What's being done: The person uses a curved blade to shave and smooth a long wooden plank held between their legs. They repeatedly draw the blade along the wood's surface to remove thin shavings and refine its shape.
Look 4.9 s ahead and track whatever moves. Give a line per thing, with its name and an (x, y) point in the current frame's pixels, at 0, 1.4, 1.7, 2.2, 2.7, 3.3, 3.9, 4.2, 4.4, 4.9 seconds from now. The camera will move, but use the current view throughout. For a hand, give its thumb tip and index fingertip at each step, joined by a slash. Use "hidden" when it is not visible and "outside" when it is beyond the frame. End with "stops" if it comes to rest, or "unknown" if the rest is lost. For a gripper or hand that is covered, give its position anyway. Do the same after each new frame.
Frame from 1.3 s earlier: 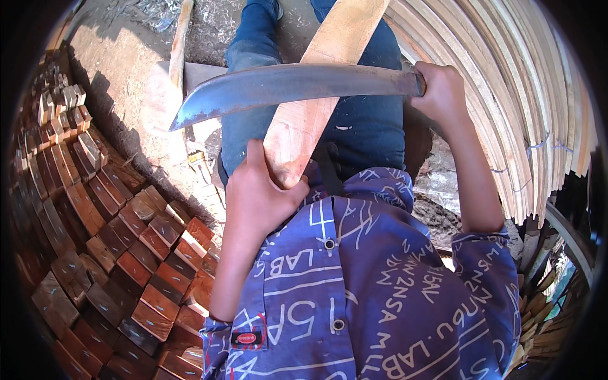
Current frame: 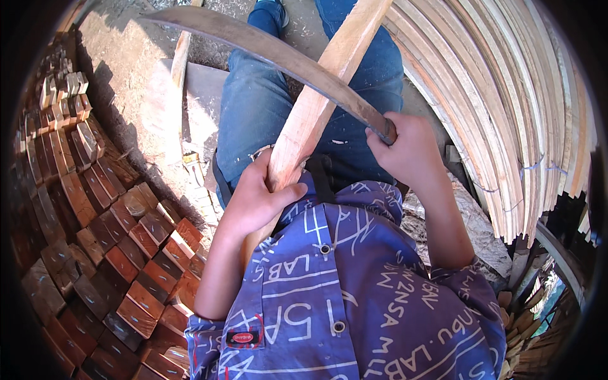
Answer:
curved steel machete with wooden handle: (309, 72) (299, 86) (309, 85) (306, 83) (378, 26) (396, 20) (293, 95) (329, 53) (284, 86) (353, 26)
long pale wooden plank: (340, 57) (334, 62) (345, 57) (344, 63) (344, 63) (353, 27) (357, 13) (359, 14) (354, 15) (353, 16)
left hand: (302, 188)/(291, 156) (297, 194)/(285, 157) (305, 193)/(287, 162) (308, 186)/(288, 164) (304, 186)/(286, 162) (293, 192)/(261, 172) (278, 184)/(245, 170) (280, 178)/(250, 161) (281, 178)/(253, 159) (281, 181)/(252, 166)
right hand: (369, 136)/(386, 137) (389, 116)/(395, 109) (412, 108)/(415, 99) (399, 126)/(404, 118) (432, 99)/(436, 100) (434, 93)/(435, 92) (373, 103)/(379, 98) (396, 92)/(400, 89) (366, 115)/(370, 110) (404, 90)/(406, 87)

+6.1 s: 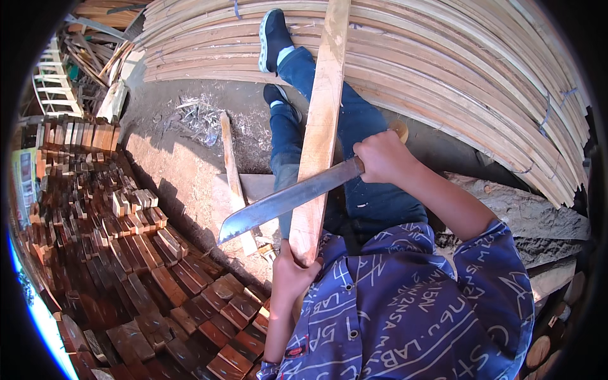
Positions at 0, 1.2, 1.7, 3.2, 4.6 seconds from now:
curved steel machete with wooden handle: (309, 189) (323, 124) (340, 115) (337, 113) (344, 111)
long pale wooden plank: (323, 119) (330, 139) (330, 150) (333, 144) (336, 153)
left hand: (321, 262)/(298, 253) (331, 270)/(320, 250) (332, 275)/(319, 258) (331, 273)/(315, 261) (336, 271)/(318, 259)
right hand: (371, 161)/(373, 154) (386, 151)/(391, 146) (408, 133)/(410, 126) (402, 131)/(404, 125) (405, 134)/(410, 128)

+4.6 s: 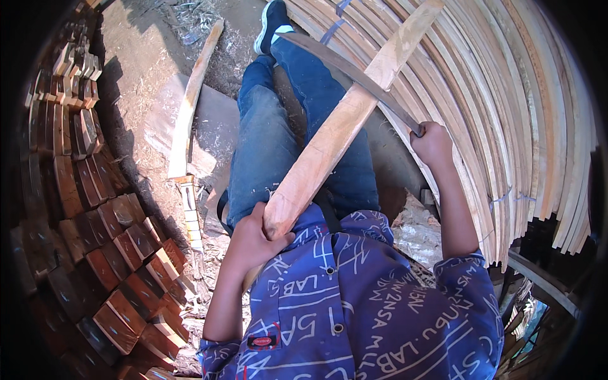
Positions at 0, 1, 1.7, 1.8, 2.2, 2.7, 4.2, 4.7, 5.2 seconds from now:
curved steel machete with wooden handle: (369, 85) (329, 109) (379, 77) (377, 73) (373, 78) (352, 93) (325, 98) (364, 76) (366, 66)
long pale wooden plank: (350, 114) (327, 123) (336, 115) (336, 114) (334, 115) (333, 115) (324, 115) (307, 109) (306, 106)
left hand: (288, 235)/(268, 214) (281, 231)/(262, 211) (280, 228)/(259, 209) (279, 229)/(258, 210) (277, 228)/(257, 206) (277, 227)/(257, 206) (266, 218)/(247, 199) (246, 204)/(230, 182) (245, 201)/(232, 174)
right hand: (410, 137)/(415, 135) (382, 152)/(387, 150) (396, 134)/(402, 140) (391, 135)/(397, 141) (390, 139)/(395, 142) (406, 130)/(408, 129) (373, 145)/(384, 145) (352, 128)/(360, 136) (352, 108)/(363, 119)

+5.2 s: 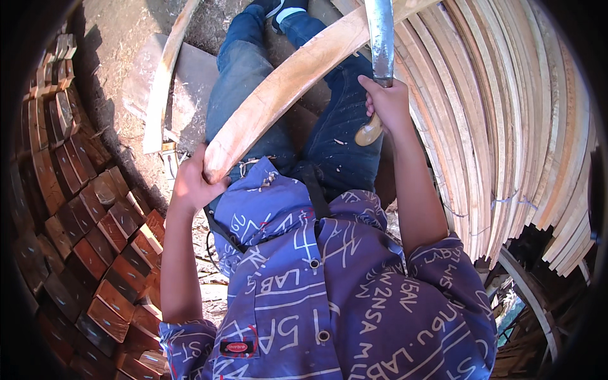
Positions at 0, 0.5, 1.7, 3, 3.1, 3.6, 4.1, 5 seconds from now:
curved steel machete with wooden handle: (381, 28) (335, 32) (329, 35) (364, 42) (369, 43) (381, 44) (383, 39) (338, 46)
long pale wooden plank: (299, 68) (297, 68) (292, 76) (309, 66) (309, 63) (309, 60) (308, 60) (302, 64)
left hand: (223, 180)/(209, 148) (224, 178)/(210, 153) (226, 179)/(211, 157) (250, 156)/(231, 139) (249, 157)/(229, 140) (247, 154)/(229, 136) (244, 153)/(228, 133) (242, 153)/(226, 132)
right hand: (357, 77)/(369, 92) (344, 89)/(353, 95) (349, 97)/(361, 104) (374, 108)/(383, 116) (383, 104)/(392, 111) (376, 112)/(385, 119) (374, 107)/(381, 113) (372, 127)/(381, 130)

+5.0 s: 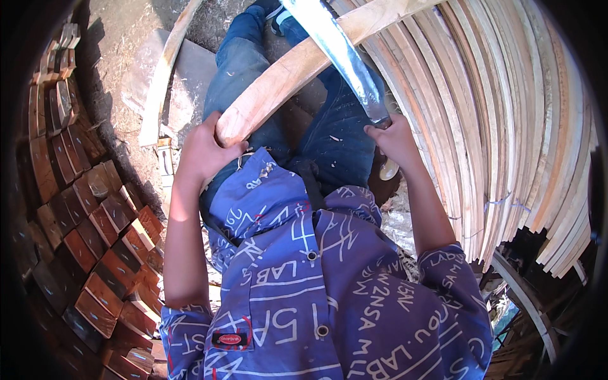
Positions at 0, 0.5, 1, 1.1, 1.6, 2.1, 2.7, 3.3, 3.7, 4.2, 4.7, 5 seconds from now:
curved steel machete with wooden handle: (337, 47) (316, 55) (287, 60) (305, 36) (359, 35) (362, 34) (386, 40) (369, 45) (378, 37) (377, 34) (369, 37) (282, 76)
long pale wooden plank: (302, 63) (302, 59) (300, 56) (302, 56) (294, 70) (287, 74) (295, 80) (315, 74) (317, 72) stops
left hand: (239, 147)/(224, 126) (238, 147)/(222, 128) (237, 145)/(224, 129) (238, 145)/(223, 129) (234, 158)/(203, 113) (193, 203)/(177, 175) (218, 202)/(214, 174) (248, 179)/(234, 152) (246, 178)/(230, 148) stops
right hand: (367, 126)/(376, 130) (352, 119)/(358, 117) (335, 113)/(336, 108) (342, 104)/(346, 104) (350, 96)/(356, 104) (344, 96)/(351, 102) (366, 93)/(372, 99) (359, 112)/(365, 118) (363, 101)/(370, 107) (366, 106)/(371, 110) (359, 106)/(365, 113) (339, 130)/(343, 125)

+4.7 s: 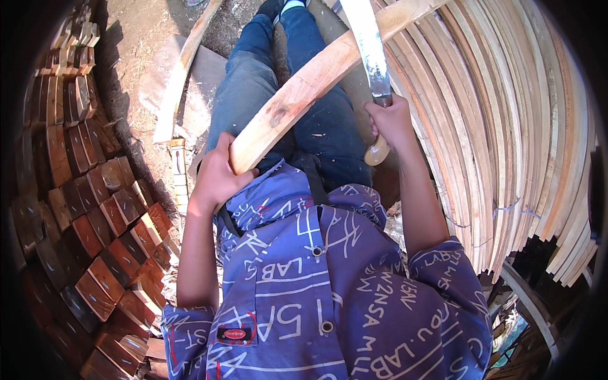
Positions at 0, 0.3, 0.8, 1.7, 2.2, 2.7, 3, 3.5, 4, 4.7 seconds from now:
curved steel machete with wooden handle: (369, 40) (288, 78) (365, 53) (365, 59) (372, 53) (391, 53) (363, 60) (378, 58) (403, 57) (363, 67)
long pale wooden plank: (318, 74) (319, 70) (320, 74) (316, 78) (308, 73) (310, 72) (307, 75) (306, 74) (314, 70) (308, 71)
right hand: (362, 107)/(367, 113) (342, 129)/(347, 125) (380, 129)/(386, 134) (377, 129)/(381, 132) (384, 122)/(388, 124) (377, 119)/(382, 123) (377, 130)/(383, 133) (381, 133)/(388, 134) (384, 129)/(388, 131) (383, 142)/(388, 143)

